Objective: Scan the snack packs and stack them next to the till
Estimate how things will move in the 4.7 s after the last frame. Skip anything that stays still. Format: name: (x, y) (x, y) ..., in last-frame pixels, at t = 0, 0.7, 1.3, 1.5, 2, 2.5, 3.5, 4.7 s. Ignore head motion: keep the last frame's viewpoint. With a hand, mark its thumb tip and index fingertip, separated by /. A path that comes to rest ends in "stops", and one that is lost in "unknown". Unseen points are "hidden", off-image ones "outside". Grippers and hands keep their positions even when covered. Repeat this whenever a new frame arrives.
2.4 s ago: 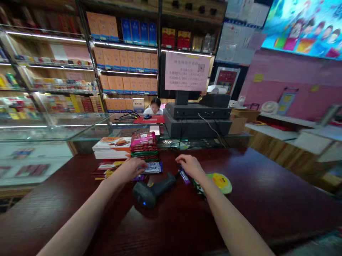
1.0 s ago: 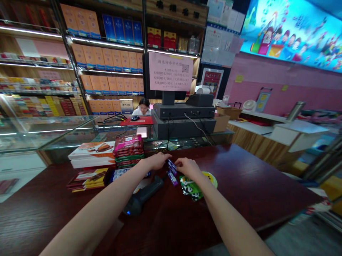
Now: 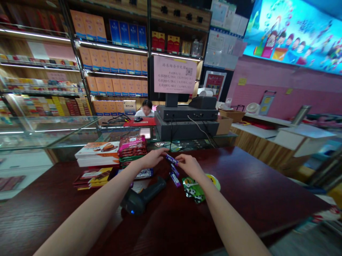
black handheld barcode scanner: (142, 198) (142, 198) (142, 198) (142, 198) (142, 198) (142, 198) (141, 200) (146, 179)
purple candy stick pack: (171, 159) (149, 164) (141, 168) (141, 168) (140, 168) (137, 166) (130, 161) (126, 160)
left hand: (162, 158)/(170, 151) (140, 167)/(144, 157) (134, 168)/(135, 163) (133, 168)/(135, 164) (134, 171)/(136, 166) (131, 170)/(131, 164) (121, 164)/(122, 159) (119, 163)/(118, 160)
right hand: (179, 164)/(175, 161) (158, 167)/(154, 163) (151, 171)/(146, 168) (151, 170)/(146, 168) (151, 169)/(145, 169) (150, 172)/(143, 165) (152, 200)/(136, 187) (155, 184)/(145, 167)

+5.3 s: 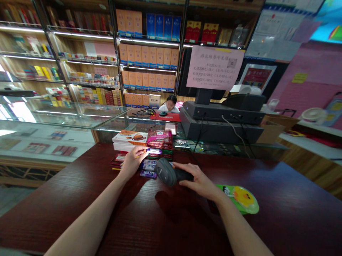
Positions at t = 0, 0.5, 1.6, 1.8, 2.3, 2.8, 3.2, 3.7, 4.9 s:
black handheld barcode scanner: (172, 174) (169, 190) (181, 203) stops
purple candy stick pack: (154, 151) (154, 151) (161, 157) (163, 158) (169, 163) (171, 164) (170, 168) (167, 176) (165, 177)
left hand: (148, 153)/(147, 150) (148, 153)/(147, 150) (154, 158)/(153, 154) (156, 159)/(156, 156) (162, 164)/(162, 160) (163, 165)/(163, 161) (164, 170)/(167, 165) (160, 176)/(162, 172) (157, 177)/(159, 171)
right hand: (181, 182)/(173, 164) (181, 197)/(169, 175) (184, 178)/(177, 167) (182, 174)/(177, 164) (179, 172)/(176, 160) (180, 168)/(178, 165) (178, 171)/(174, 168) (176, 180)/(174, 175) (175, 177)/(173, 173)

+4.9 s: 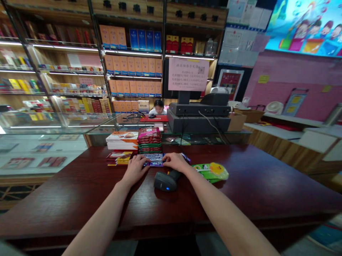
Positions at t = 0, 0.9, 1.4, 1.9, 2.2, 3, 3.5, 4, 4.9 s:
purple candy stick pack: (186, 158) (184, 156) (186, 156) (191, 151) (181, 146) (163, 153) (162, 154) (163, 154) (147, 155)
left hand: (148, 166)/(150, 162) (152, 160)/(154, 156) (157, 160)/(159, 154) (156, 160)/(158, 153) (155, 159)/(157, 150) (157, 158)/(157, 150) (156, 158)/(156, 154) (157, 158)/(157, 155) (152, 155)/(152, 153)
right hand: (164, 164)/(162, 162) (189, 155)/(185, 152) (191, 160)/(188, 153) (197, 152)/(194, 146) (187, 148)/(186, 143) (170, 155)/(168, 150) (171, 155)/(168, 153) (172, 154)/(168, 153) (174, 158)/(167, 152)

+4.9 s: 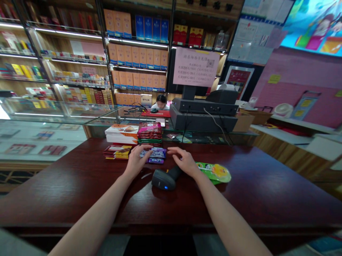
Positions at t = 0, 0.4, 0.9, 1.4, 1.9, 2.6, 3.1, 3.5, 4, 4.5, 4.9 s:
black handheld barcode scanner: (167, 178) (167, 178) (165, 174) (168, 159) (164, 165) (167, 167) (166, 156) (164, 161) (163, 162) (161, 175) (161, 176)
purple candy stick pack: (146, 151) (143, 150) (141, 149) (138, 149) (137, 149) (138, 149) (138, 148) (138, 147) (138, 147) (144, 147) (147, 147)
left hand: (151, 151)/(152, 149) (147, 150)/(147, 147) (145, 148)/(145, 146) stops
right hand: (174, 156)/(167, 149) (170, 162)/(167, 165) (169, 158)/(168, 163) (173, 153)/(173, 152) (167, 155)/(171, 153) (177, 172)/(169, 158) (173, 164)/(168, 150) (171, 168)/(165, 156) (171, 169)/(165, 158) (171, 180)/(162, 170) (170, 165)/(164, 159)

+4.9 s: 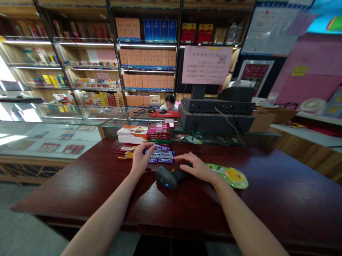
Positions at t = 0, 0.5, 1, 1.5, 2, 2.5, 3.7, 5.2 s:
purple candy stick pack: (157, 148) (166, 153) (164, 152) (154, 160) (150, 160) (149, 160) hidden hidden
purple candy stick pack: hidden hidden hidden (192, 164) (192, 164) (192, 164) hidden (192, 156)
left hand: (153, 147)/(153, 145) (159, 150)/(158, 149) (158, 153)/(159, 148) (149, 158)/(150, 154) (143, 158)/(144, 154) (141, 159)/(143, 155) (153, 155)/(155, 151) (164, 158)/(166, 153)
right hand: (180, 167)/(174, 160) (174, 157)/(171, 151) (172, 156)/(171, 152) (162, 160)/(162, 157) (157, 162)/(157, 158) (156, 162)/(156, 158) (184, 154)/(181, 153) (188, 150)/(187, 146)

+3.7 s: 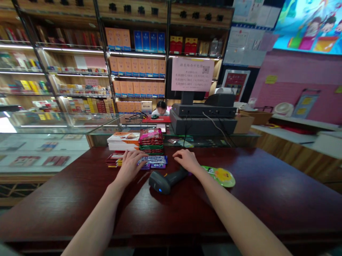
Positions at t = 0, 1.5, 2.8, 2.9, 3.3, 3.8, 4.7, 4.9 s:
purple candy stick pack: hidden (183, 160) (160, 155) stops
left hand: (146, 161)/(148, 157) (156, 163)/(159, 159) (154, 160)/(155, 153) (154, 159)/(154, 152) (152, 158)/(155, 153) (154, 161)/(156, 157) stops
right hand: (176, 158)/(173, 158) (180, 154)/(179, 150) (166, 158)/(166, 153) (166, 158)/(165, 153) (168, 156)/(166, 153) (169, 154)/(168, 152) (168, 153)/(168, 155) (168, 154)/(168, 156)

